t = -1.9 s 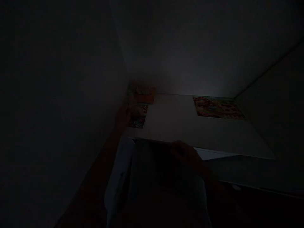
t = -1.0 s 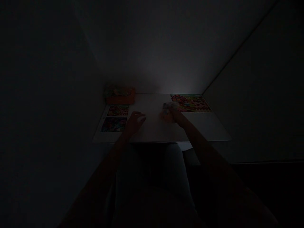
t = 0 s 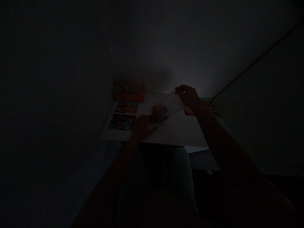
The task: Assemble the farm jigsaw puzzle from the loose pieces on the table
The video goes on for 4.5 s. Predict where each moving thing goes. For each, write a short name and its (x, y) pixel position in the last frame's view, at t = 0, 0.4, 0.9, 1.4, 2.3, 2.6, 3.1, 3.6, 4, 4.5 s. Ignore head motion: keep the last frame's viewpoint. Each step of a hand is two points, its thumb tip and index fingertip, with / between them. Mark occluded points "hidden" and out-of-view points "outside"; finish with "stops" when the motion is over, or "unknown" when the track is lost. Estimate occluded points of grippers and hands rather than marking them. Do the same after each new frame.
clear plastic bag: (170, 104) (182, 95) (159, 101) (125, 113) stops
left hand: (156, 126)/(149, 117) (155, 126)/(148, 115) (156, 127)/(149, 115) (154, 127)/(150, 117) (154, 120)/(152, 119) (150, 115)/(147, 118) (145, 112)/(143, 115) (150, 115)/(147, 117) (147, 113)/(145, 116) (153, 122)/(152, 118)
right hand: (174, 87)/(175, 94) (192, 77)/(190, 86) (181, 93)/(177, 98) (145, 118)/(146, 121) (165, 126)/(167, 124) (167, 124)/(170, 123) (167, 124)/(170, 123) (161, 127)/(163, 123) (156, 125)/(156, 124) (184, 129)/(181, 126)

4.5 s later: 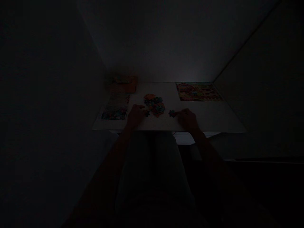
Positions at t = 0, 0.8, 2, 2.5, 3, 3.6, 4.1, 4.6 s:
light blue jigsaw piece: hidden (165, 109) (194, 106) (195, 100) (166, 122) stops
red and blue jigsaw piece: (172, 113) (173, 112) (173, 112) (173, 112) (173, 112) (175, 113) (176, 114) (180, 111)
left hand: (146, 111)/(144, 108) (152, 120)/(148, 111) (158, 113)/(151, 103) (158, 113)/(152, 104) (157, 113)/(149, 102) (151, 123)/(148, 115) (152, 125)/(149, 118) (154, 123)/(151, 116)
right hand: (179, 116)/(176, 113) (164, 110)/(167, 105) (191, 109)/(199, 103) (185, 108)/(198, 99) (171, 120)/(176, 111) (177, 114)/(181, 116) (176, 114)/(182, 113) (180, 113)/(184, 112)

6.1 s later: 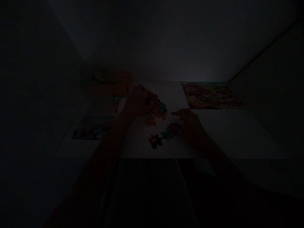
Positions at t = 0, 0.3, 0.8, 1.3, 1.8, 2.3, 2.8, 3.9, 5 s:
pile of jigsaw pieces: (155, 109) (152, 103) (150, 99) (146, 89) stops
blue-green jigsaw piece: hidden (164, 106) (175, 100) (170, 101) (161, 120) (161, 120) (161, 120) (161, 120) hidden
reddish brown jigsaw piece: hidden hidden hidden hidden (157, 97) (165, 99) (213, 127) (210, 125) (210, 125)
dark patterned jigsaw piece: hidden hidden hidden hidden hidden hidden hidden (159, 95) (141, 119)
left hand: (152, 104)/(151, 95) (153, 121)/(151, 96) (166, 111)/(161, 95) (155, 99)/(157, 98) (156, 95)/(157, 91) (159, 100)/(156, 103) (181, 140)/(186, 128) (147, 98)/(146, 100) (141, 95)/(139, 96)
right hand: (169, 124)/(170, 113) (162, 113)/(159, 104) (174, 97)/(173, 94) (172, 98)/(173, 97) (162, 103)/(163, 100) (167, 98)/(168, 96) (216, 123)/(222, 122) (152, 99)/(156, 90) (155, 102)/(161, 94)

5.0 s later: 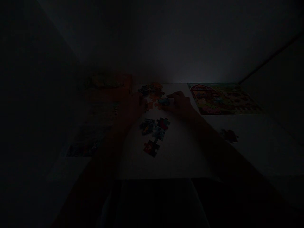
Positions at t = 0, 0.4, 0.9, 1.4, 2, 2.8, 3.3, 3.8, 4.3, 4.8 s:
teal jigsaw piece: (166, 101) (166, 98) (191, 103) (208, 117) (229, 133) stops
green and blue jigsaw piece: hidden hidden hidden hidden (169, 95) (210, 77) (162, 119) (156, 127) hidden hidden
orange-backed jigsaw piece: hidden hidden hidden hidden hidden hidden hidden (159, 101) (170, 90) (169, 87)
left hand: (145, 100)/(143, 101) (146, 101)/(143, 101) (146, 102)/(143, 100) (147, 106)/(143, 101) (143, 101)/(144, 96) (143, 101)/(144, 97) (145, 98)/(143, 93) (157, 96)/(155, 97) unknown
right hand: (160, 107)/(166, 97) (164, 105)/(165, 92) (188, 117)/(192, 91) (196, 123)/(197, 113) (168, 100)/(170, 92) (222, 79)/(187, 74) (160, 129)/(162, 116) (158, 104)/(163, 104) (170, 92)/(175, 93) (174, 92)/(179, 90)

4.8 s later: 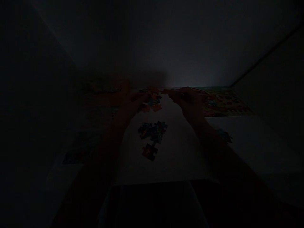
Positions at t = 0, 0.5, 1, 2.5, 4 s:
orange-backed jigsaw piece: (166, 92) (163, 102) (160, 121) hidden hidden
orange-backed jigsaw piece: hidden hidden (157, 108) (157, 108) (178, 97)
left hand: (148, 94)/(148, 97) (147, 94)/(146, 97) (145, 93)/(146, 96) (147, 104)/(147, 106) (157, 114)/(157, 115)
right hand: (170, 96)/(175, 95) (167, 100)/(165, 98) (163, 107)/(163, 105) (189, 122)/(191, 115) (178, 90)/(187, 94)

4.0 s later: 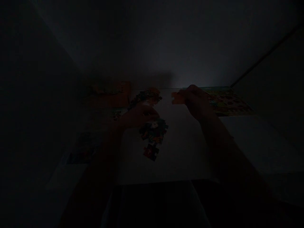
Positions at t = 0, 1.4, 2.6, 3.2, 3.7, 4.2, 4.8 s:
dark blue jigsaw piece: hidden hidden (157, 108) (156, 105) (222, 118) hidden hidden
dark purple jigsaw piece: hidden hidden hidden hidden (159, 108) (177, 119) (215, 125)
left hand: (158, 115)/(158, 115) (137, 110)/(136, 102) (155, 102)/(154, 104) (153, 99)/(149, 102) (160, 104)/(154, 103) (178, 117)/(168, 116) (170, 107)/(166, 108)
right hand: (178, 91)/(187, 95) (154, 129)/(156, 124) (157, 109)/(159, 102) (155, 109)/(162, 109) (226, 116)/(227, 121) (197, 125)/(197, 124) (218, 129)/(217, 134)

